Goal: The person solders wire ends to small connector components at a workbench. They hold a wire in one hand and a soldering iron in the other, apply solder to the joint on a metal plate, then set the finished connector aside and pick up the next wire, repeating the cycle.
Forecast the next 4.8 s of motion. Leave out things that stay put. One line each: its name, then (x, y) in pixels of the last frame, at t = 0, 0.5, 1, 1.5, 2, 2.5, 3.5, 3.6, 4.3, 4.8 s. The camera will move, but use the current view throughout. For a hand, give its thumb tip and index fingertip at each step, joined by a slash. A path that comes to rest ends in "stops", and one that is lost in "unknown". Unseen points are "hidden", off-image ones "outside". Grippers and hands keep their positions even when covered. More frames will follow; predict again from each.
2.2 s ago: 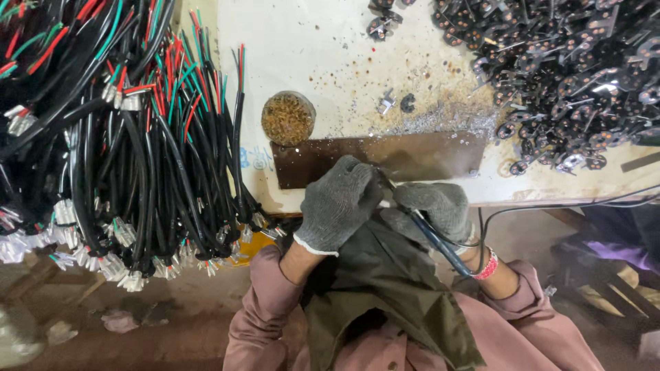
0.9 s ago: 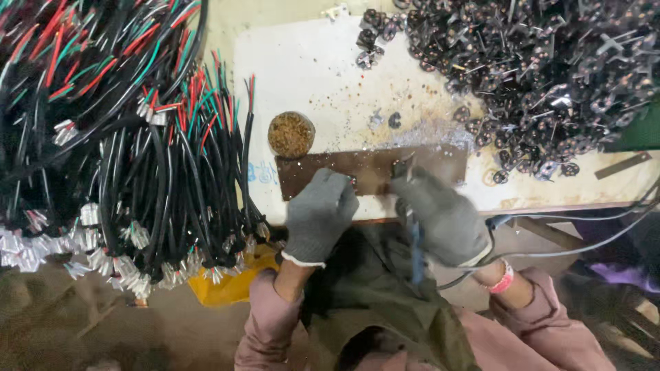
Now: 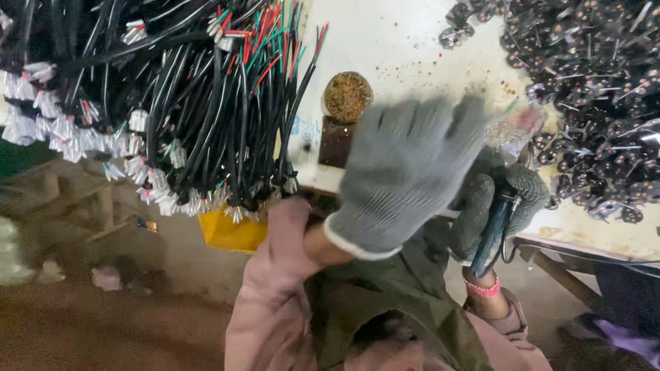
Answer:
blue-handled soldering iron: (505, 206) (487, 206) (490, 248) (452, 227) (442, 243) (454, 238) (474, 213) (456, 215) (453, 245) (445, 248)
black cable with red and green wires: hidden hidden (392, 212) (395, 211) (389, 211) (394, 214) (365, 174) (393, 181) (404, 174) (405, 176)
small round black connector: (445, 163) (445, 162) (445, 162) (445, 162) (445, 162) (445, 162) (439, 171) (421, 176) (412, 174) (413, 174)
left hand: (455, 187)/(454, 164) (287, 150)/(286, 137) (388, 222)/(391, 213) (387, 216)/(388, 205) (384, 217)/(385, 207) (390, 222)/(392, 214) (365, 173)/(359, 169) (390, 181)/(384, 173) (404, 187)/(400, 177) (408, 191)/(404, 180)
right hand: (476, 188)/(476, 180) (463, 184)/(485, 176) (439, 216)/(451, 207) (411, 217)/(426, 201) (403, 228)/(421, 206) (408, 218)/(423, 213) (442, 185)/(466, 175) (427, 186)/(447, 174) (434, 229)/(438, 215) (427, 232)/(432, 221)

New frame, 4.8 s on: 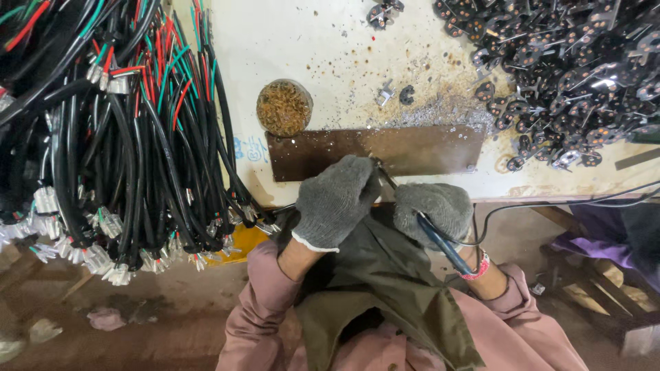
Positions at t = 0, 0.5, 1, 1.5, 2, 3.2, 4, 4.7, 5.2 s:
blue-handled soldering iron: (425, 223) (426, 219) (429, 219) (417, 219) (489, 229) (422, 217) (428, 213) (454, 187) (420, 215)
black cable with red and green wires: (369, 165) (368, 162) (368, 164) (369, 163) (370, 161) (367, 161) (369, 177) (204, 156) (347, 218)
small round black connector: (376, 162) (375, 160) (375, 162) (378, 162) (377, 160) (373, 158) (379, 168) (215, 128) (352, 202)
left hand: (376, 179)/(369, 170) (375, 179)/(370, 171) (373, 179)/(369, 175) (374, 178)/(371, 170) (373, 178)/(369, 173) (372, 167)/(362, 169) (364, 191)/(366, 176) (198, 165)/(202, 147) (342, 225)/(341, 209)
right hand: (405, 210)/(406, 200) (404, 210)/(407, 195) (406, 215)/(404, 203) (403, 211)/(400, 205) (446, 185)/(450, 174) (387, 203)/(396, 187) (390, 191)/(399, 181) (409, 171)/(448, 157) (377, 209)/(389, 186)

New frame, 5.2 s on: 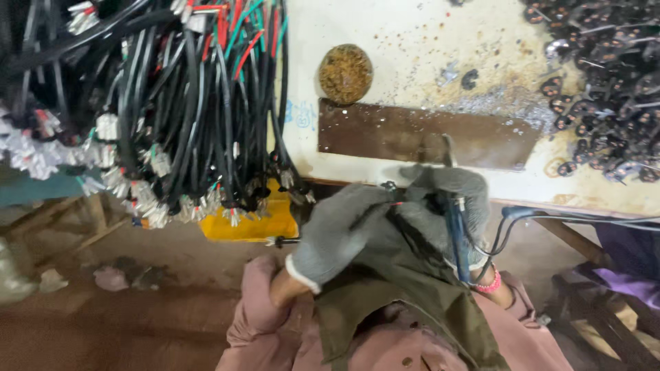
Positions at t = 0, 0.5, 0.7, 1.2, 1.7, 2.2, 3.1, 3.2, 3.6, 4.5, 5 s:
blue-handled soldering iron: (455, 211) (465, 209) (465, 201) (459, 215) (469, 199) (449, 199) (468, 212) (458, 224) (446, 224) (449, 220) (452, 222)
black cable with red and green wires: (379, 203) (394, 187) (399, 190) (390, 166) (354, 152) (401, 162) (402, 152) stops
small round black connector: (389, 187) (399, 171) (407, 173) (390, 153) (350, 137) (405, 152) (410, 150) stops
left hand: (374, 208)/(376, 193) (392, 196)/(394, 186) (396, 197)/(398, 189) (378, 171)/(380, 162) (349, 156)/(348, 153) (396, 169)/(399, 155) (400, 161)/(400, 145) stops
right hand: (410, 200)/(426, 177) (418, 203)/(441, 179) (413, 191)/(435, 171) (423, 189)/(447, 185) (434, 170)/(442, 157) (416, 168)/(429, 153) (427, 188)/(439, 167) (429, 197)/(439, 179) (422, 207)/(426, 194) (428, 205)/(432, 191) (428, 199)/(434, 188)

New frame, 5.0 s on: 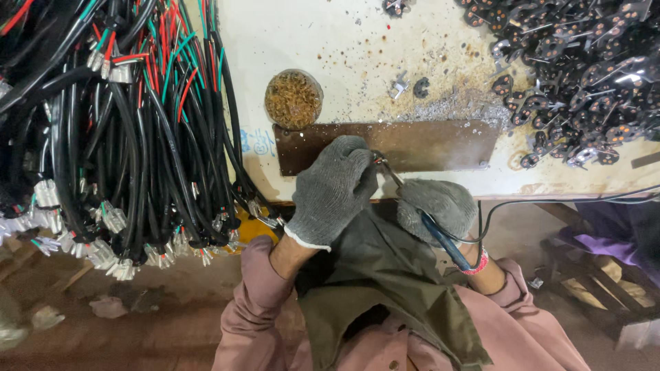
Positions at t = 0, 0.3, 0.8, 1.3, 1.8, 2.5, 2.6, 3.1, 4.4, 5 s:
blue-handled soldering iron: (429, 221) (423, 223) (423, 216) (482, 204) (519, 134) (468, 189) (491, 222) (415, 192) (457, 176) (430, 187)
black cable with red and green wires: hidden hidden hidden hidden hidden hidden hidden hidden (277, 201) (361, 188)
left hand: (371, 169)/(369, 158) (373, 173)/(369, 159) (370, 171)/(368, 158) (369, 168)/(367, 159) (366, 166)/(365, 160) (359, 160)/(355, 158) (363, 163)/(359, 158) (384, 185)/(381, 152) (301, 222)/(295, 192) (359, 200)/(358, 187)
right hand: (403, 199)/(408, 189) (395, 211)/(400, 198) (395, 199)/(404, 189) (425, 179)/(440, 170) (479, 110)/(493, 108) (433, 171)/(444, 142) (436, 180)/(450, 155) (401, 165)/(403, 152) (430, 158)/(431, 150) (418, 183)/(423, 172)

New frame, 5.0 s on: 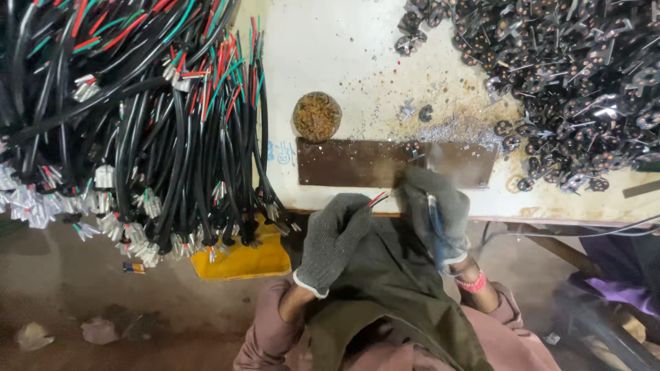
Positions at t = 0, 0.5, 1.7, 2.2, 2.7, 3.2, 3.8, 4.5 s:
blue-handled soldering iron: (434, 209) (438, 227) (447, 194) (439, 203) (446, 237) (438, 237) stops
black cable with red and green wires: (369, 204) (377, 212) (330, 183) (353, 184) (385, 176) stops
small round black connector: (415, 150) (415, 150) (415, 150) (404, 168) (394, 171) stops
left hand: (367, 215)/(366, 204) (371, 221)/(370, 208) (332, 189)/(326, 190) (348, 185)/(342, 181) (385, 189)/(380, 183) (391, 190)/(386, 178) stops
right hand: (423, 206)/(427, 195) (392, 218)/(414, 197) (410, 177)/(437, 161) (405, 182)/(427, 169) (425, 221)/(430, 208) (413, 230)/(419, 212) (415, 218)/(419, 208) (416, 224)/(422, 225)

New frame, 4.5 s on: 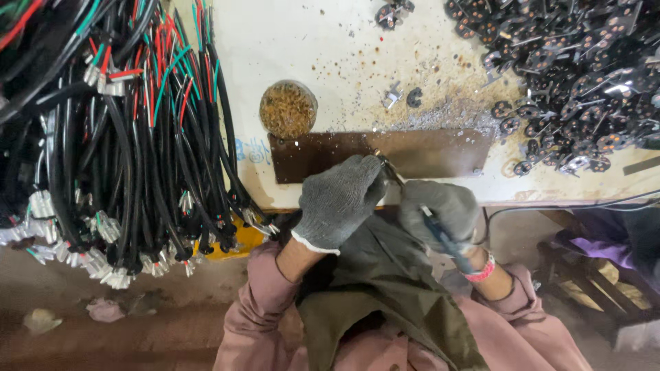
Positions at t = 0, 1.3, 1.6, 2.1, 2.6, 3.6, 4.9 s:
blue-handled soldering iron: (431, 221) (452, 196) (427, 219) (401, 182) (413, 231) (436, 205) (421, 203)
black cable with red and green wires: (375, 160) (367, 166) (368, 166) (368, 162) (367, 162) (374, 187) (371, 178)
small round black connector: (382, 158) (371, 164) (373, 164) (372, 162) (371, 160) (364, 160) (374, 167)
left hand: (380, 181)/(378, 165) (369, 180)/(359, 178) (372, 180)/(363, 174) (375, 181)/(363, 168) (370, 171)/(359, 171) (370, 194)/(371, 186) (366, 184)/(366, 171)
right hand: (407, 210)/(413, 212) (444, 209)/(438, 196) (400, 206)/(403, 197) (392, 162)/(401, 142) (385, 203)/(391, 197) (388, 199)/(415, 179) (411, 177)/(402, 165)

